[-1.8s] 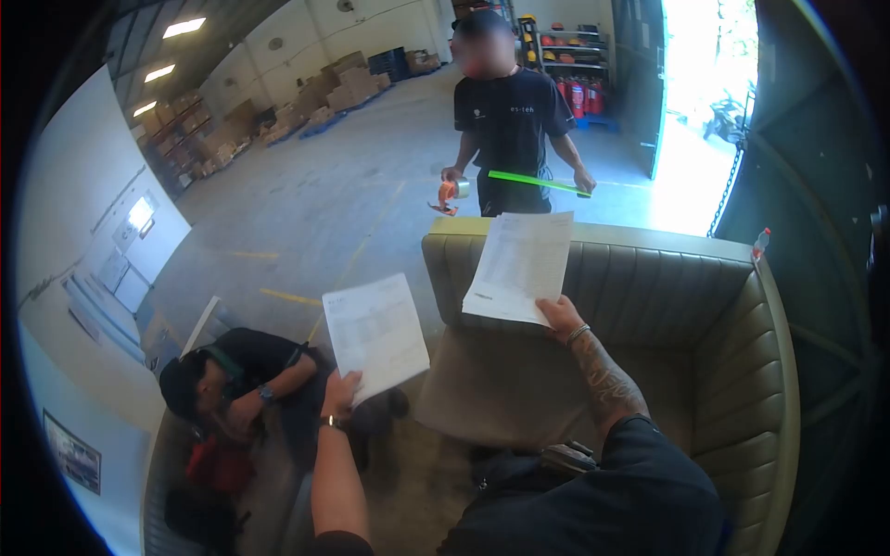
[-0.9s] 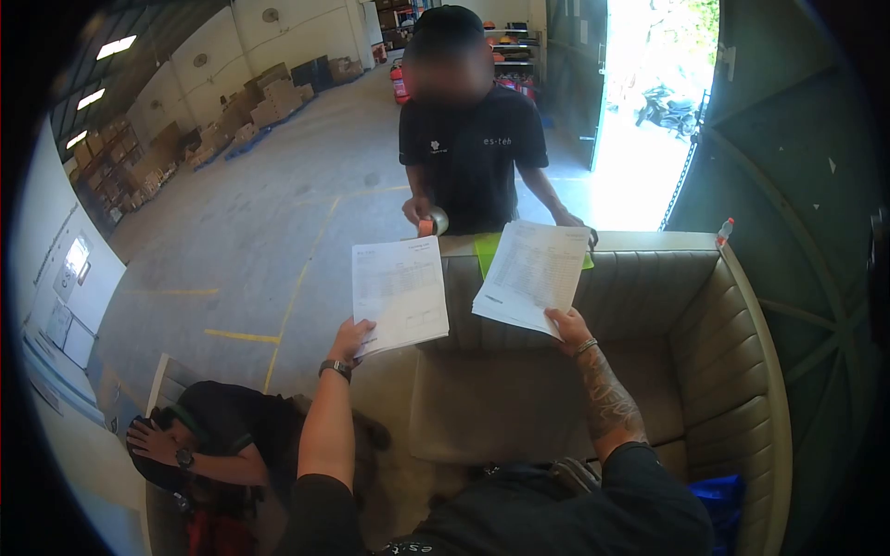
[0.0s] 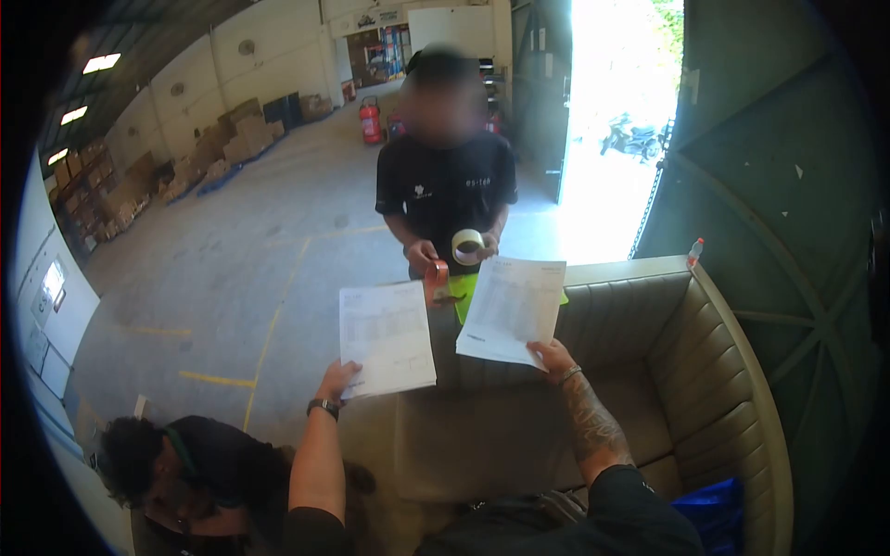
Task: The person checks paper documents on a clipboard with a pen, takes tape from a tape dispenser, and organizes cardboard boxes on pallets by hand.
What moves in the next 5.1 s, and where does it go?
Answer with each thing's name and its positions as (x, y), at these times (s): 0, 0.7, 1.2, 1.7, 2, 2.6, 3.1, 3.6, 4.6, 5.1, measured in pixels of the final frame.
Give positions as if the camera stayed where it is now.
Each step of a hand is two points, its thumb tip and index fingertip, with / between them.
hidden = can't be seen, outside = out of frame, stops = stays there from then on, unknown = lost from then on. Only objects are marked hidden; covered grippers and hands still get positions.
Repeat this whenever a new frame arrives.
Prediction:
stack of white packing lists: (512, 310) (515, 312) (515, 314) (449, 412) (370, 474) (289, 541) (286, 544) (304, 520) (335, 477) (287, 470)
thin stack of printed papers: (387, 338) (385, 335) (383, 331) (405, 306) stops
left hand: (356, 365)/(360, 362) (351, 364)/(356, 359) (354, 361)/(359, 358) (387, 440)/(397, 439) (337, 498)/(351, 494) outside outside outside/(268, 551) (289, 506)/(284, 495) (259, 479)/(259, 469)
right hand: (530, 342)/(526, 340) (534, 345)/(531, 345) (536, 344)/(533, 344) (486, 434)/(481, 434) (412, 487)/(408, 484) (328, 533)/(323, 530) (340, 534)/(331, 525) (356, 516)/(346, 507) (393, 455)/(383, 443) (321, 470)/(320, 449)

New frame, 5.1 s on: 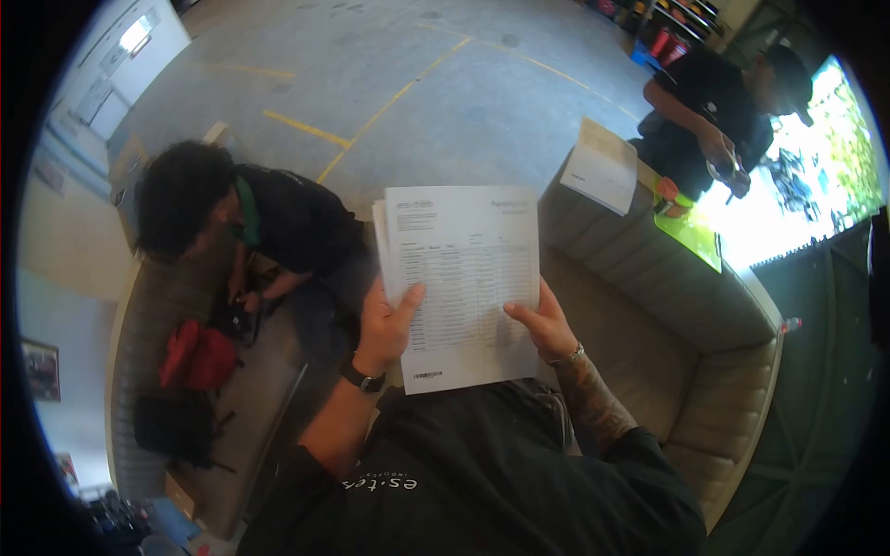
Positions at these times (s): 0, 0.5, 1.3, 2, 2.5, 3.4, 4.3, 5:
stack of white packing lists: (462, 286) (396, 253) (420, 148) (510, 57) (515, 23) (559, 23) (565, 33) (569, 36)
thin stack of printed papers: (601, 167) (601, 167) (601, 167) (601, 167) (604, 176) (599, 202) (593, 212) (592, 216)
left hand: (417, 287)/(417, 269) (353, 262)/(351, 243) (396, 146)/(395, 144) (495, 47)/(496, 49) (510, 14)/(513, 19) (552, 10)/(554, 15) (561, 23)/(562, 27) (566, 26)/(567, 30)
right hand: (512, 304)/(510, 274) (442, 292)/(451, 266) (477, 200)/(480, 200) (577, 129)/(587, 135) (604, 134)/(621, 150) (588, 146)/(582, 146) (588, 139)/(580, 142) (581, 111)/(592, 127)

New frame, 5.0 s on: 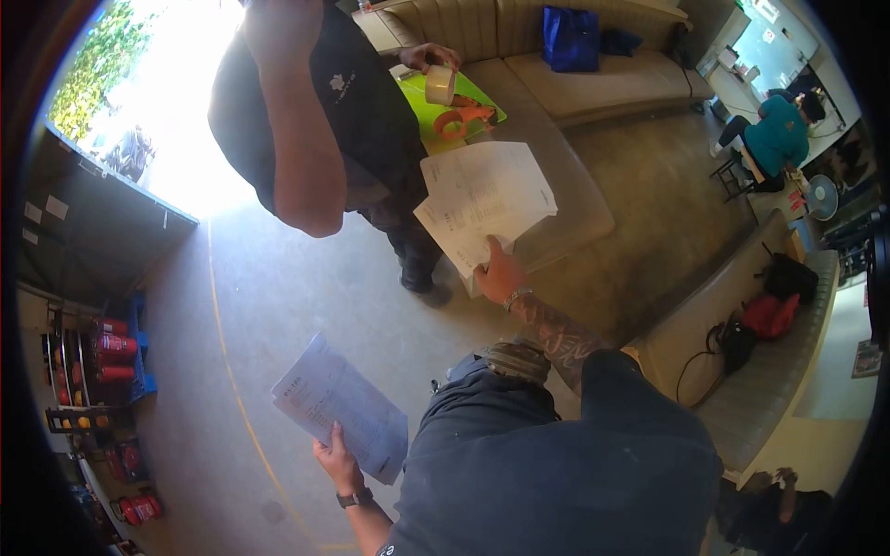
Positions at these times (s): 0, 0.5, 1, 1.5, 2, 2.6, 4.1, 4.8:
stack of white packing lists: (342, 406) (303, 422) (306, 431) (261, 399) (209, 368) (266, 225) (182, 461) (158, 488)
thin stack of printed papers: (484, 202) (380, 91) (380, 91) (380, 91) (380, 91) (380, 91) hidden hidden
left hand: (333, 425)/(332, 420) (310, 435)/(305, 426) (323, 438)/(316, 434) (263, 432)/(264, 429) (206, 395)/(206, 391) (202, 447)/(201, 442) (268, 531)/(271, 530) (228, 542)/(233, 541)
right hand: (481, 266)/(493, 235) (389, 290)/(377, 270) (308, 378)/(306, 383) (259, 375)/(263, 381) (220, 355)/(224, 355) (275, 241)/(280, 244) (178, 455)/(180, 452) (155, 485)/(156, 481)

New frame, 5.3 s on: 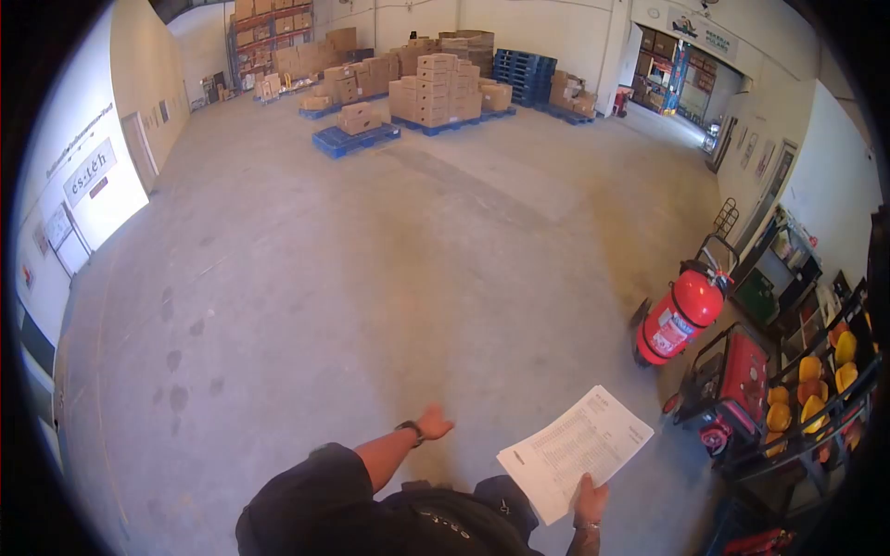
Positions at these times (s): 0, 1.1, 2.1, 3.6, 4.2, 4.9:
stack of white packing lists: (576, 450) (634, 199) (701, 192) (804, 303) (811, 349) (810, 364)
left hand: (455, 424)/(443, 420) (620, 189)/(620, 193) (659, 193)/(656, 199) (788, 290)/(787, 293) (782, 318)/(780, 319) (791, 328)/(786, 329)
right hand: (585, 477)/(589, 469) (645, 218)/(642, 218) (702, 198)/(702, 199) (801, 301)/(800, 305) (814, 349)/(813, 352) (815, 365)/(813, 369)

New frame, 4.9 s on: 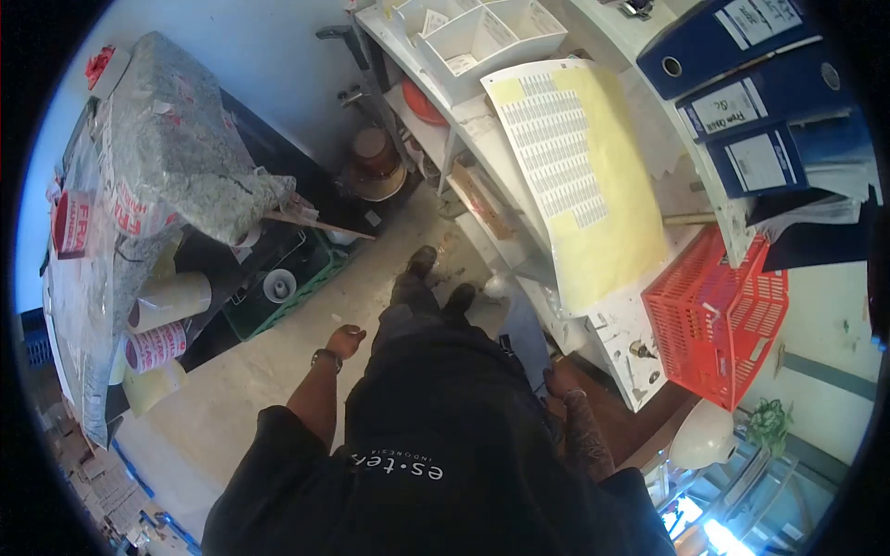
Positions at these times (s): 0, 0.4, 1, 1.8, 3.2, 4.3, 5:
stack of white packing lists: (526, 341) (526, 323) (513, 294) (510, 293) stops
left hand: (363, 331)/(357, 331) (372, 258)/(372, 258) (356, 253)/(352, 255) (354, 251)/(350, 259) (360, 243)/(358, 245) (359, 247)/(357, 246) (348, 277)/(355, 269)
right hand: (545, 371)/(545, 367) (546, 352)/(549, 348) (533, 334)/(537, 318) (527, 330)/(532, 312) stops

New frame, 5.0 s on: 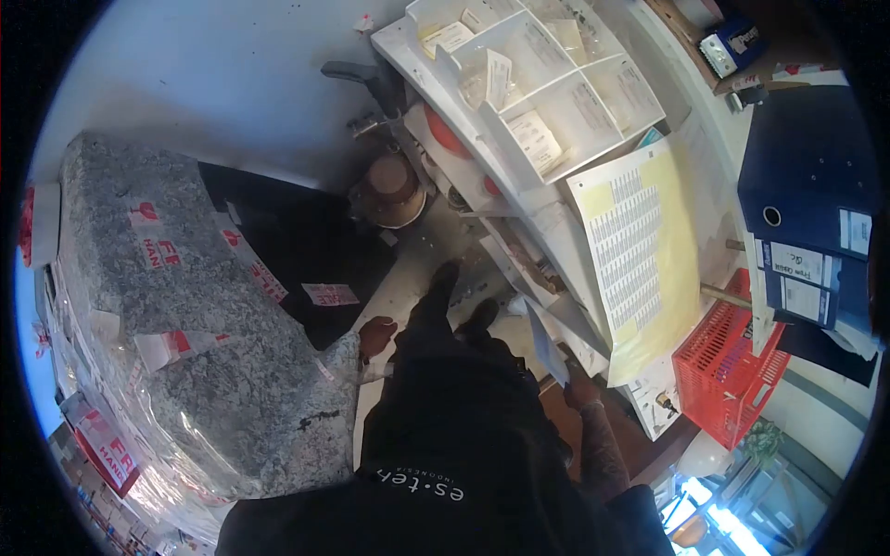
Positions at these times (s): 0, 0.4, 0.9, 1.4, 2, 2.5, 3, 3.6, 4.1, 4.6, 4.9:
stack of white packing lists: (548, 345) (548, 351) (560, 363) (566, 371) (525, 399) (536, 379) (550, 356) (584, 487) (180, 545) (155, 529) (148, 519)
brown clipboard with form: hidden hidden hidden hidden hidden hidden hidden outside (136, 513) (131, 505) (128, 488)
left hand: (388, 339)/(393, 328) (392, 334)/(391, 331) (494, 333)/(485, 328) unknown
right hand: (570, 383)/(570, 365) (566, 391)/(569, 373) (569, 402)/(571, 385) (565, 416)/(566, 405) (516, 420)/(518, 413) unknown

